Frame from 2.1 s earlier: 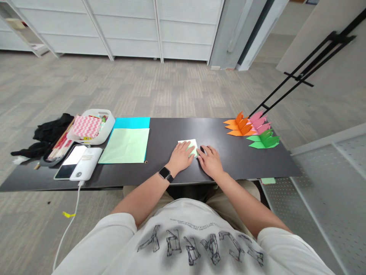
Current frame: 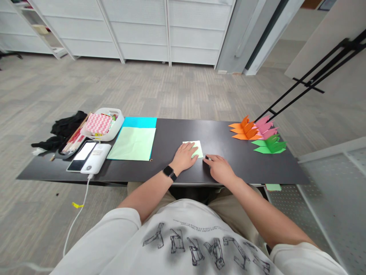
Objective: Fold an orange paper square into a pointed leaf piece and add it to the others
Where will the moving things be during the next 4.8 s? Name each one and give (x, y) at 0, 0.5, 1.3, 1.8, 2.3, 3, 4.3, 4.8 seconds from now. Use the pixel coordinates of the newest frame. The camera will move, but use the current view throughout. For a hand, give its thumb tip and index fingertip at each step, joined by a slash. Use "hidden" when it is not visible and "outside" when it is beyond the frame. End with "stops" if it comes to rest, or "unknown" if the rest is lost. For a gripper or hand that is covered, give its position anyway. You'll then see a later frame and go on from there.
light green folded paper: (194, 148) (194, 149) (195, 149) (194, 146) (202, 146) (190, 145) stops
left hand: (197, 156)/(198, 149) (196, 159)/(197, 145) (190, 158)/(198, 146) (193, 150)/(186, 137) (195, 156)/(200, 149) (198, 157)/(196, 149) (194, 154)/(194, 157) (192, 152)/(192, 154)
right hand: (212, 166)/(203, 160) (202, 152)/(198, 146) (197, 157)/(198, 146) (196, 158)/(198, 146) (207, 149)/(206, 142) (201, 156)/(199, 147) (205, 147)/(204, 148) (202, 145)/(202, 146)

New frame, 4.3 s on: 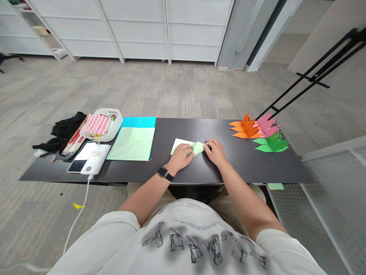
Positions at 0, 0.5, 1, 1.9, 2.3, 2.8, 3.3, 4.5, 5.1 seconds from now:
left hand: (193, 153)/(194, 156) (192, 152)/(191, 153) (191, 153)/(195, 149) (190, 151)/(194, 147) stops
right hand: (205, 146)/(204, 147) (202, 144)/(202, 145) (202, 144)/(202, 144) (198, 153)/(195, 148) (194, 162)/(190, 156) (196, 160)/(191, 153) (203, 153)/(200, 145) (198, 157)/(193, 153) (213, 144)/(210, 141)

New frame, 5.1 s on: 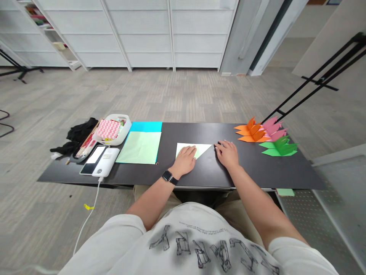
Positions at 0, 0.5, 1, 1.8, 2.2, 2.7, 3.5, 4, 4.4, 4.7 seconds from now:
light green folded paper: (192, 150) (192, 149) (197, 148) (191, 148) (191, 148) (193, 144) (198, 152) (202, 152) (200, 150) (200, 150)
left hand: (195, 159)/(198, 150) (196, 158)/(199, 151) (191, 154)/(192, 146) (196, 157)/(196, 152) (195, 156)/(196, 153) (187, 146)/(186, 143) (189, 151)/(183, 137) (201, 167)/(200, 155) (200, 163)/(198, 152) (200, 164)/(198, 152)
right hand: (218, 147)/(215, 145) (202, 155)/(198, 152) (208, 153)/(204, 149) (210, 155)/(204, 146) (208, 154)/(204, 148) (206, 154)/(211, 140) (208, 153)/(208, 143) (212, 149)/(209, 145) (214, 153)/(208, 146) (215, 156)/(209, 147)

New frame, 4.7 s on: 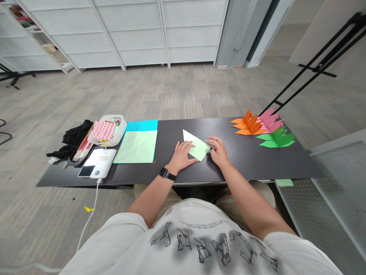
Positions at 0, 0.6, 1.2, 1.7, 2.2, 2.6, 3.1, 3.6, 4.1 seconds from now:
left hand: (198, 160)/(195, 148) (193, 151)/(193, 152) (193, 151)/(193, 154) (193, 152)/(192, 154) (192, 152)/(193, 150) stops
right hand: (212, 151)/(205, 143) (204, 151)/(201, 146) (206, 147)/(205, 148) (206, 148)/(205, 146) (201, 152)/(197, 152) (201, 152)/(197, 151) (196, 162)/(191, 158) (200, 157)/(195, 154) (213, 145)/(210, 143)

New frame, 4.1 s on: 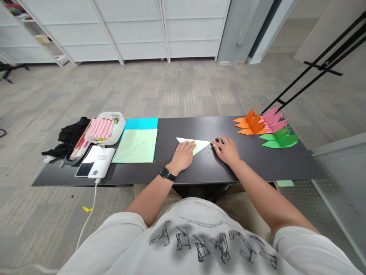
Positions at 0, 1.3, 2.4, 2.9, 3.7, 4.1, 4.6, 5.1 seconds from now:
light green folded paper: (194, 145) (194, 145) (191, 145) (193, 141) (196, 141) (200, 120) (187, 127) (189, 130)
left hand: (191, 152)/(197, 146) (191, 153)/(197, 145) (193, 156)/(195, 154) (191, 151)/(181, 132) (186, 143)/(187, 146) (184, 123)/(186, 124) stops
right hand: (215, 145)/(212, 143) (207, 152)/(203, 149) (197, 141)/(195, 139) (198, 140)/(200, 140) (199, 142)/(203, 145) (203, 126)/(206, 130) (192, 128)/(189, 126) (193, 128)/(189, 125)

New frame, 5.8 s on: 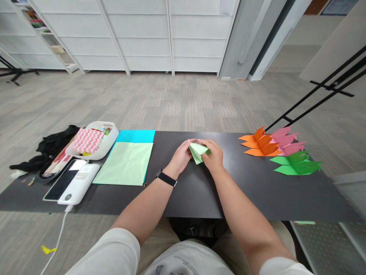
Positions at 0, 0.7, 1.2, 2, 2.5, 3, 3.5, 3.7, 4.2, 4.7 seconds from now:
light green folded paper: (198, 152) (197, 151) (196, 154) (197, 168) stops
left hand: (190, 140)/(196, 141) (189, 140)/(191, 140) (192, 142)/(193, 141) (194, 156)/(197, 150) (194, 155)/(196, 153) (191, 158)/(194, 156) (182, 164)/(188, 163) (180, 167)/(185, 167) (192, 155)/(194, 147) (196, 165)/(199, 152)
right hand: (201, 150)/(196, 142) (212, 139)/(214, 130) (202, 145)/(203, 139) (201, 157)/(198, 152) (198, 157)/(194, 154) stops

